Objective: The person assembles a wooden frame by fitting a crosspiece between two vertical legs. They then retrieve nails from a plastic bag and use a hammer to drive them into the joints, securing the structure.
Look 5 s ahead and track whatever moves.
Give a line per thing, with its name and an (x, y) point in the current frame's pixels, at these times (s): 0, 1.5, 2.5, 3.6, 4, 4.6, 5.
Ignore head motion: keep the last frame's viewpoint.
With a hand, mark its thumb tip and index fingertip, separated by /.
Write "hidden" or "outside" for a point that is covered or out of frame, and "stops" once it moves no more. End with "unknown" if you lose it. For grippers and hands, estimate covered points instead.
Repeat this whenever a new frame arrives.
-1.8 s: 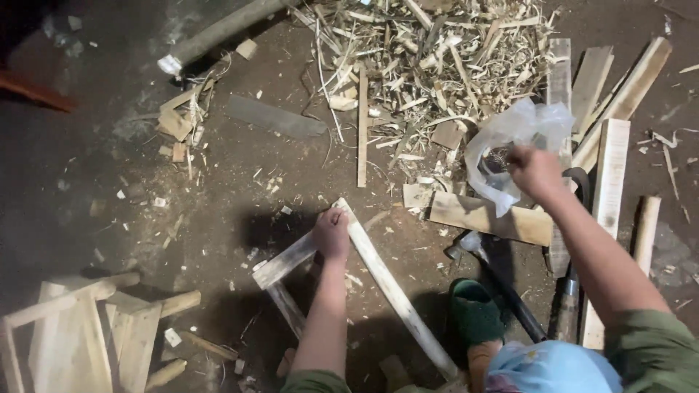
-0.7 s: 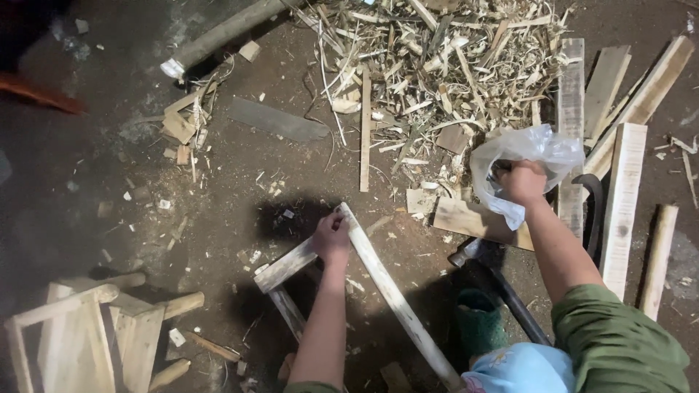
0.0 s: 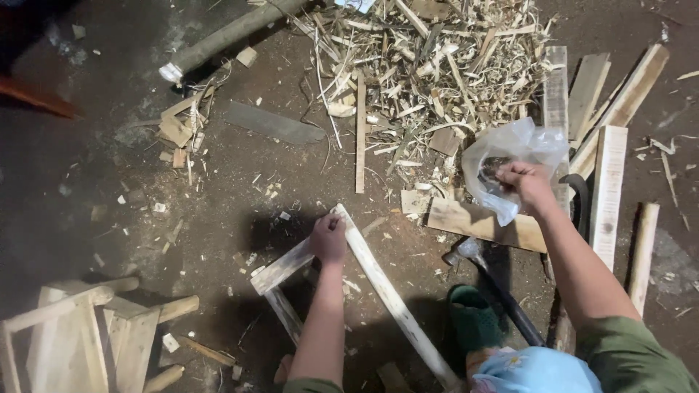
small metal nail: (501, 177) (415, 210) (352, 224) (352, 224) (346, 224) (339, 220) (340, 220)
right hand: (499, 174)/(499, 171) (422, 206)/(412, 208) (354, 231)/(357, 232) (358, 233)/(355, 232) (360, 235)/(357, 230) (425, 258)/(425, 254) (443, 271)/(444, 268)

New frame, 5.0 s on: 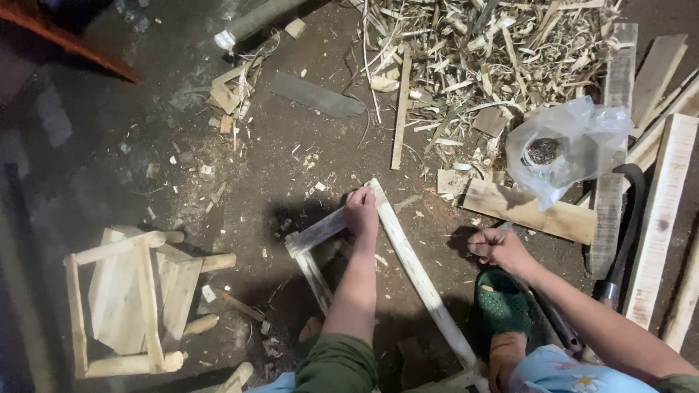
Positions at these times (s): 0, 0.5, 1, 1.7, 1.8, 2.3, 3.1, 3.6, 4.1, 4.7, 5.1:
hammer with dark handle: (545, 310) (545, 310) (528, 281) (524, 263) (518, 261) (404, 195) (393, 197) (392, 198) (390, 200) (393, 191) (393, 199)
right hand: (471, 250)/(472, 247) (445, 241)/(447, 241) (495, 246)/(503, 239) (526, 281)/(528, 261) (522, 280)/(520, 262) (422, 217)/(413, 185) (412, 216)/(407, 191) (412, 217)/(409, 193) (413, 220)/(406, 195) (411, 210)/(410, 183) (412, 216)/(408, 192)

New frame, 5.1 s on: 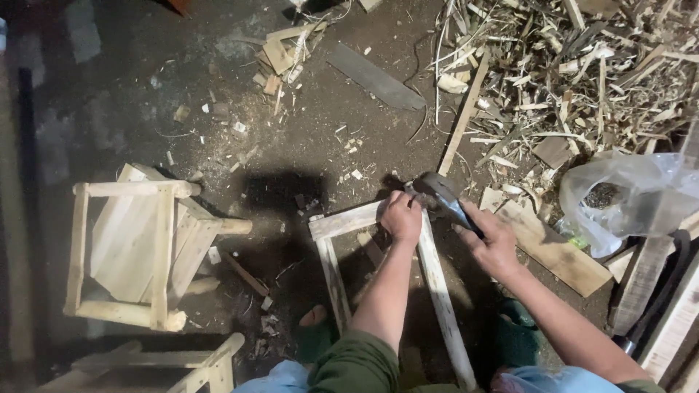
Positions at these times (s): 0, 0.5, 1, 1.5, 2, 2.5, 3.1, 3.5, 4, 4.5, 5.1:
hammer with dark handle: (459, 212) (449, 215) (459, 213) (460, 215) (450, 214) (451, 215) (450, 213) (450, 215) (461, 218) (456, 228) (454, 223)
left hand: (415, 201)/(413, 199) (414, 203)/(410, 201) (416, 201)/(413, 200) (413, 203)/(415, 198) (412, 205)/(411, 207) (413, 208)/(413, 208) (416, 206)/(412, 198) (416, 208)/(413, 199) (417, 206)/(413, 195) (406, 187)/(402, 188) (414, 209)/(406, 197)
right hand: (457, 230)/(460, 205) (458, 234)/(456, 211) (458, 230)/(461, 208) (459, 234)/(462, 209) (454, 231)/(452, 210) (455, 231)/(454, 210) (453, 231)/(452, 211) (454, 233)/(452, 214) (463, 235)/(462, 214) (457, 233)/(449, 217) (457, 231)/(452, 216)

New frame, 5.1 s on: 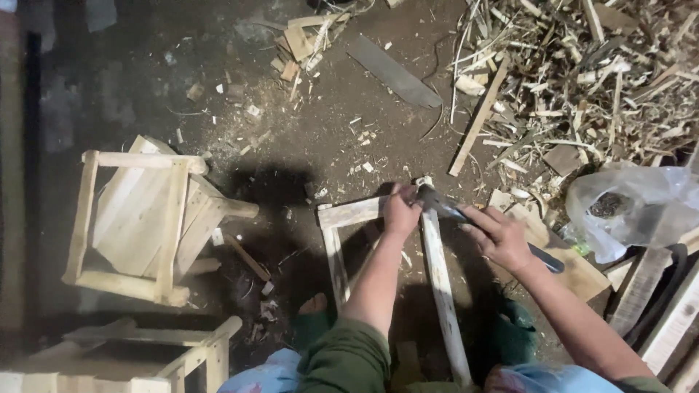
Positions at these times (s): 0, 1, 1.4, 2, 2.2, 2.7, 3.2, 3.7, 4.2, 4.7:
hammer with dark handle: (463, 218) (484, 225) (470, 225) (460, 213) (463, 212) (462, 216) (463, 214) (471, 217) (463, 215) (472, 214)
left hand: (422, 204)/(414, 192) (424, 200)/(428, 188) (426, 198)/(428, 191) (422, 202)/(416, 205) (420, 201)/(416, 201) (422, 202)/(417, 206) (422, 202)/(418, 204) (422, 198)/(424, 197) stops
right hand: (465, 227)/(462, 211) (484, 242)/(488, 224) (470, 241)/(473, 221) (461, 228)/(462, 210) (464, 228)/(465, 208) (467, 230)/(467, 212) (468, 230)/(469, 213) (471, 233)/(473, 215) (464, 230)/(464, 210) (471, 231)/(477, 204)

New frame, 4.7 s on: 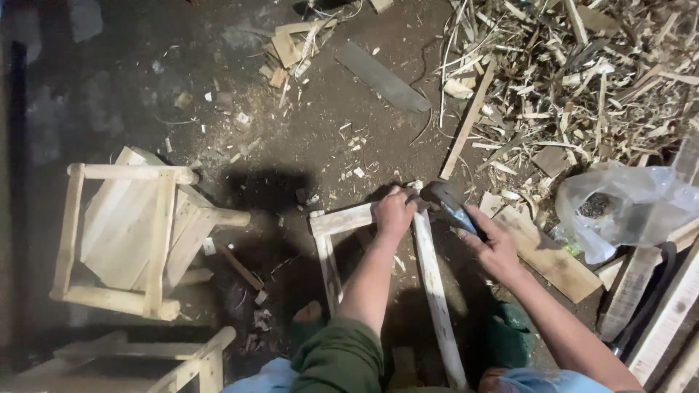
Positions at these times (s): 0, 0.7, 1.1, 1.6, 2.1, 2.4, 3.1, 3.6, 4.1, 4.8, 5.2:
right hand: (462, 235)/(468, 208) (458, 235)/(460, 213) (456, 235)/(456, 216) (459, 231)/(458, 213) (463, 229)/(463, 212) (460, 229)/(458, 212) (459, 232)/(457, 216) (465, 229)/(464, 210) (479, 233)/(484, 212) (459, 232)/(460, 215) (458, 234)/(456, 217)

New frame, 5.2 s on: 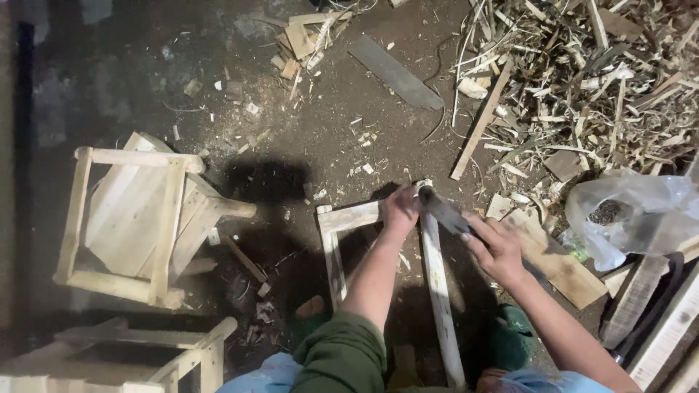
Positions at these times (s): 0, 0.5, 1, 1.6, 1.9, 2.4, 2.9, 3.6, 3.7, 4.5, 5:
hammer with dark handle: (462, 226) (465, 218) (479, 221) (477, 220) (464, 221) (464, 220) (465, 218) (469, 221) (462, 223) (479, 249) (459, 254)
right hand: (466, 236)/(464, 218) (467, 231)/(468, 213) (477, 233)/(482, 214) (479, 235)/(484, 215) (466, 235)/(469, 218) (464, 229)/(466, 212) (467, 228)/(466, 214) (469, 231)/(469, 214) (464, 232)/(461, 216) (477, 265)/(483, 244) (456, 261)/(450, 246)

